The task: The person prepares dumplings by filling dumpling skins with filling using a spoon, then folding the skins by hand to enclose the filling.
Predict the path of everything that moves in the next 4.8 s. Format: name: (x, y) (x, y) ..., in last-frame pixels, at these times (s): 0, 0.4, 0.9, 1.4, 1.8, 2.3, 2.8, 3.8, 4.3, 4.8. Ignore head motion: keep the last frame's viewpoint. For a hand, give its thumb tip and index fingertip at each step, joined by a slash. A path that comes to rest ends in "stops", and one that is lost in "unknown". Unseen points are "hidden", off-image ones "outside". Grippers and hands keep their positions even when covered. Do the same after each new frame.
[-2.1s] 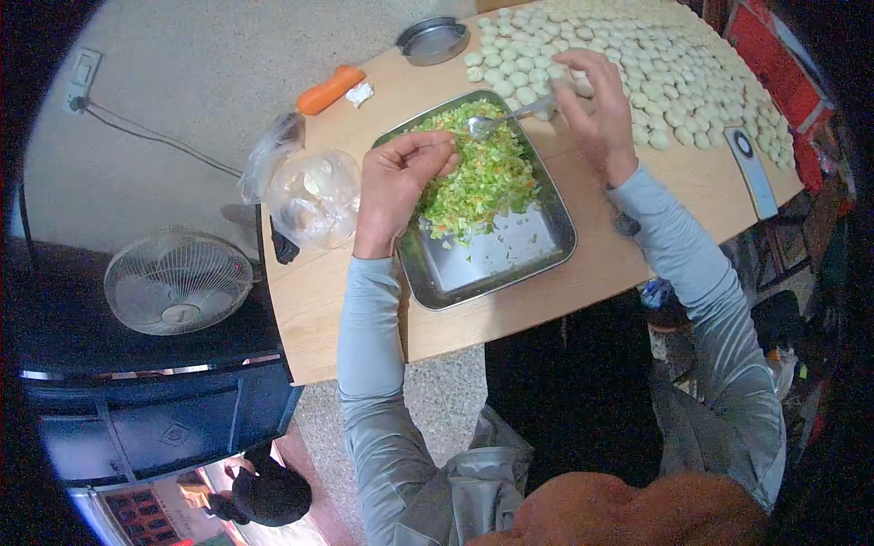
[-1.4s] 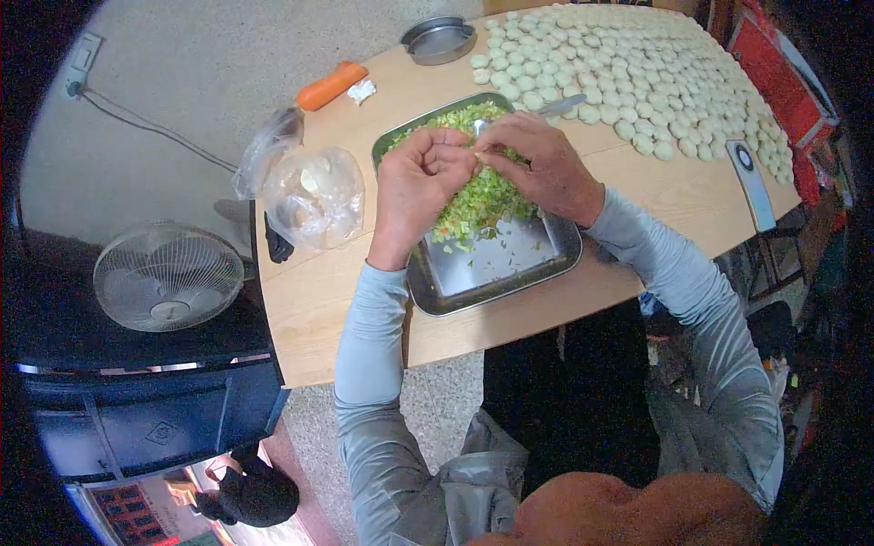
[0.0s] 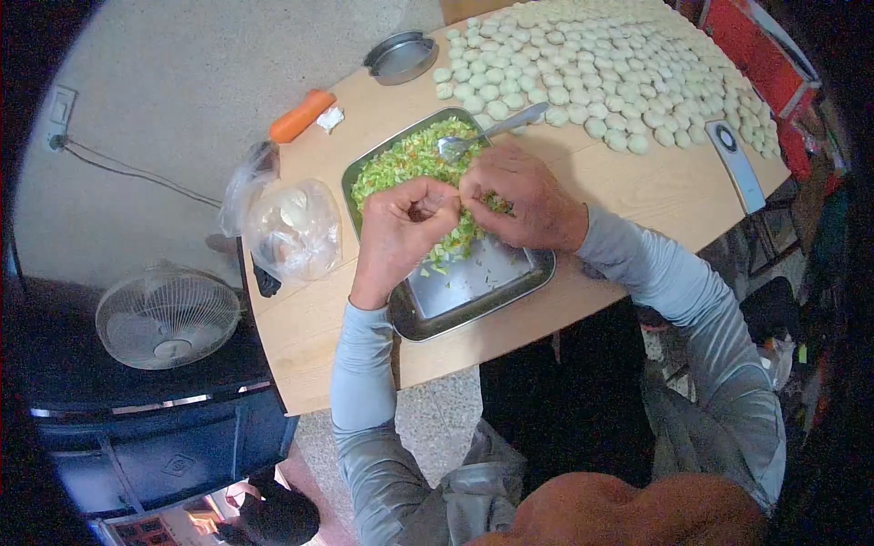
left hand: (452, 206)/(456, 202) (380, 189)/(388, 176) (396, 176)/(395, 167) (423, 182)/(418, 173) (442, 183)/(443, 181) (453, 186)/(448, 174) (455, 191)/(452, 177) (440, 193)/(435, 186) (452, 190)/(452, 178) (454, 189)/(446, 172)
right hand: (468, 205)/(473, 195) (479, 167)/(473, 163) (486, 161)/(472, 155) (484, 169)/(470, 165) (472, 178)/(460, 161) (471, 182)/(468, 174) (473, 201)/(469, 191) (472, 189)/(467, 178) (471, 191)/(461, 171) (471, 192)/(466, 179)

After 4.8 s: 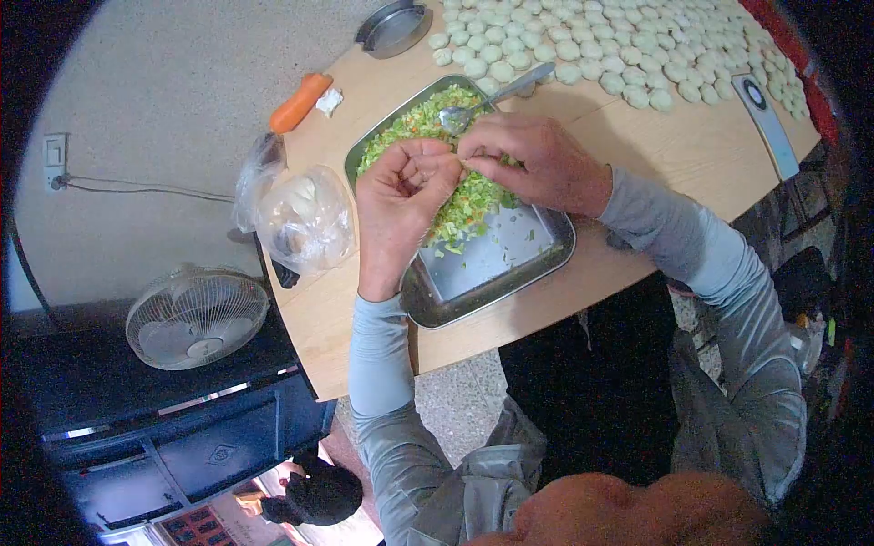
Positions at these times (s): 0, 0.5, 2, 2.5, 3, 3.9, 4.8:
left hand: (456, 166)/(446, 148) (459, 180)/(446, 151) (451, 180)/(451, 177) (455, 183)/(448, 149) (465, 196)/(461, 163) (400, 161)/(396, 150) (415, 165)/(409, 163)
right hand: (475, 168)/(468, 153) (474, 181)/(468, 167) (480, 179)/(478, 171) (475, 178)/(470, 165) (485, 193)/(488, 184) (480, 208)/(472, 196) (467, 178)/(457, 160)

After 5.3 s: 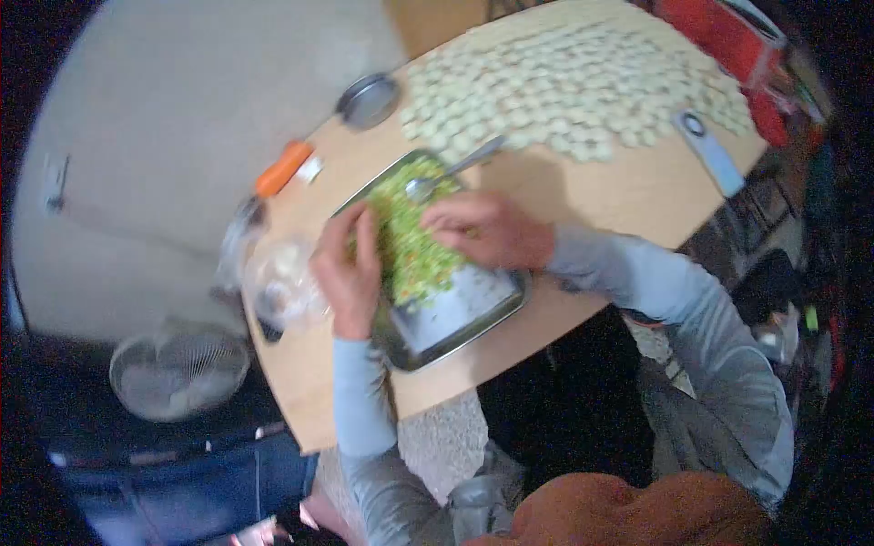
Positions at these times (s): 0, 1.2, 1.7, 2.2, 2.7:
small round dumpling: hidden hidden (585, 101) (516, 160) (504, 157)
left hand: (369, 218)/(361, 208) (333, 231)/(322, 207) (327, 240)/(325, 209) stops
right hand: (437, 236)/(432, 227) (554, 172)/(548, 158) (591, 110)/(578, 91) (521, 172)/(516, 150) (513, 171)/(511, 148)

